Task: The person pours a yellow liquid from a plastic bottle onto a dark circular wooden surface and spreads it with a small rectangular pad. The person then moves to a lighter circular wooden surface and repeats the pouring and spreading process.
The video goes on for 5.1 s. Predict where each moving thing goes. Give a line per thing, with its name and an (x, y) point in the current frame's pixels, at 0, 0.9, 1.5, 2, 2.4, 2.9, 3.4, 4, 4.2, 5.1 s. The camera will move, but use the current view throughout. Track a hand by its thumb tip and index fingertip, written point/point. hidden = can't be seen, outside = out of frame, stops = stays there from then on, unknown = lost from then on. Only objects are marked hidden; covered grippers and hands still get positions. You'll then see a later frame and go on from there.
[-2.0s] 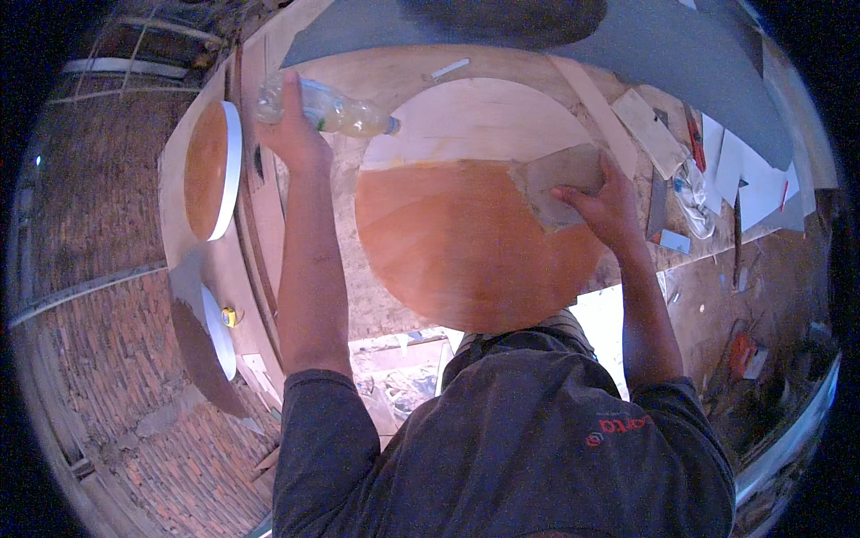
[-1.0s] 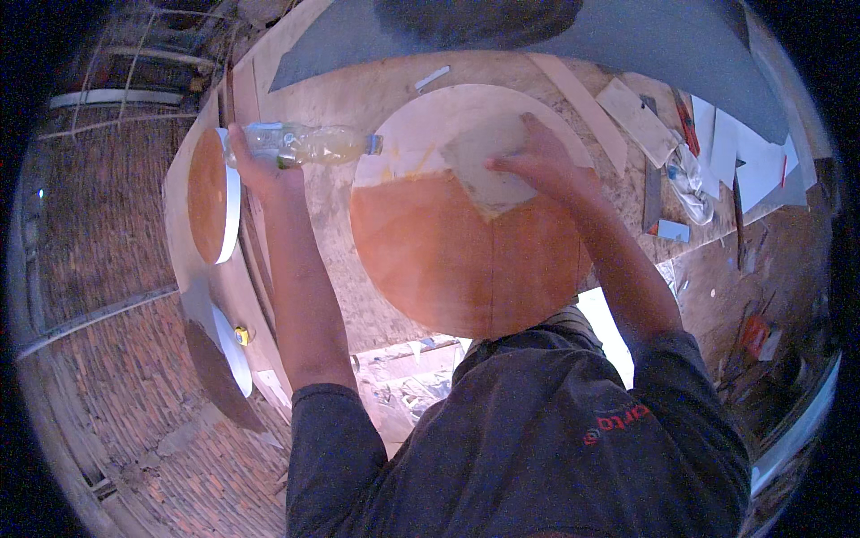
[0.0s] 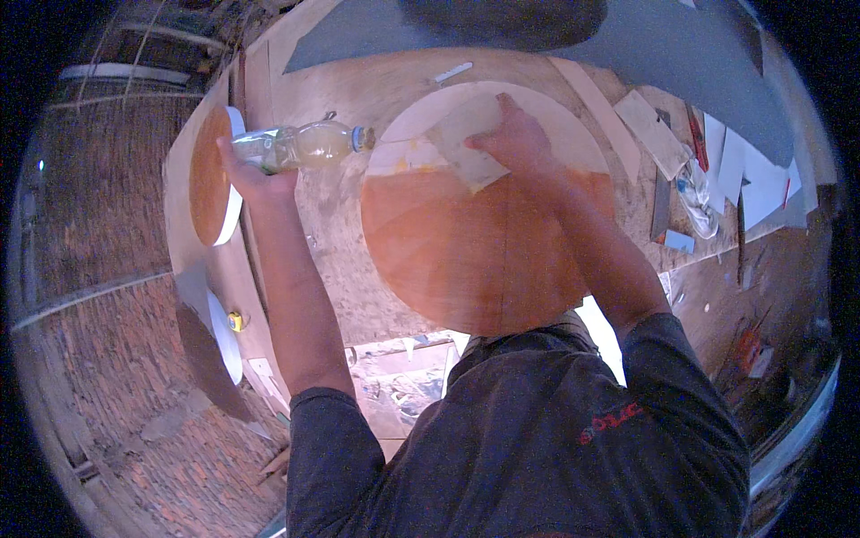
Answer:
clear plastic bottle of yellow liquid: (302, 147) (318, 285) (313, 310) (314, 311) (316, 313) (321, 312) (323, 314) (324, 305) (326, 296) (334, 300)
gray rectangular spreader pad: (472, 144) (435, 154) (418, 58) (418, 148) (392, 122) (391, 155) (376, 147) (458, 136) (457, 165) (483, 84)
left hand: (223, 142)/(247, 126) (262, 305)/(283, 288) (263, 331)/(277, 312) (264, 331)/(278, 311) (265, 333)/(279, 312) (269, 330)/(283, 310) (270, 333)/(286, 311) (268, 322)/(285, 302) (265, 311)/(284, 292) (271, 314)/(291, 296)
right hand: (471, 137)/(502, 97) (442, 153)/(420, 122) (424, 70)/(415, 38) (431, 147)/(405, 121) (396, 117)/(372, 99) (404, 152)/(382, 135) (380, 141)/(361, 130) (464, 136)/(448, 96) (464, 166)/(453, 128) (488, 88)/(486, 50)

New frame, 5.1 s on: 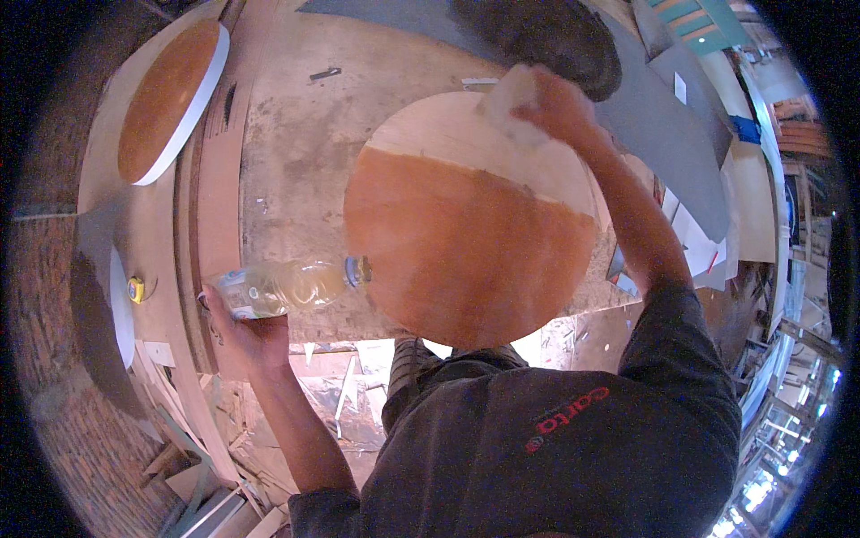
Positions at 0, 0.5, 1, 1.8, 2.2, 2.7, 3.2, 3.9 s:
clear plastic bottle of yellow liquid: (288, 288) (300, 269) (303, 270) (316, 252) (315, 251) (321, 242) (319, 241) (330, 232)
gray rectangular spreader pad: (511, 104) (494, 181) (524, 83) (527, 182) (563, 112) (584, 177) (612, 168) (638, 218)
left hand: (205, 292)/(232, 273) (213, 266)/(243, 248) (214, 266)/(244, 249) (225, 237)/(261, 221) (225, 240)/(261, 223) (227, 226)/(264, 211) (227, 222)/(262, 206) (224, 218)/(256, 200)
right hand: (515, 109)/(528, 76) (501, 185)/(501, 145) (533, 88)/(536, 61) (534, 181)/(546, 151) (572, 123)/(586, 105) (581, 181)/(607, 159) (603, 178)/(626, 160) (659, 228)/(657, 209)

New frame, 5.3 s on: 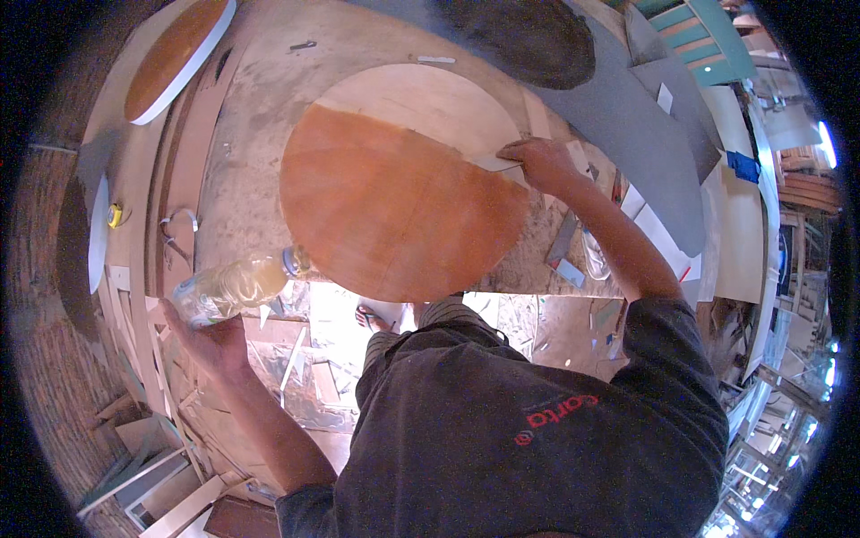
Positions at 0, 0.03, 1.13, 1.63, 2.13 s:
clear plastic bottle of yellow liquid: (239, 286) (239, 284) (228, 290) (226, 295) (211, 306)
gray rectangular spreader pad: (494, 159) (497, 161) (484, 165) (461, 228) (493, 270)
left hand: (162, 304)/(184, 277) (162, 302)/(184, 276) (147, 310)/(169, 281) (148, 316)/(169, 287) (140, 332)/(160, 302)
right hand: (529, 161)/(509, 154) (529, 163)/(508, 155) (500, 180)/(490, 168) (485, 231)/(480, 221) (494, 282)/(497, 270)

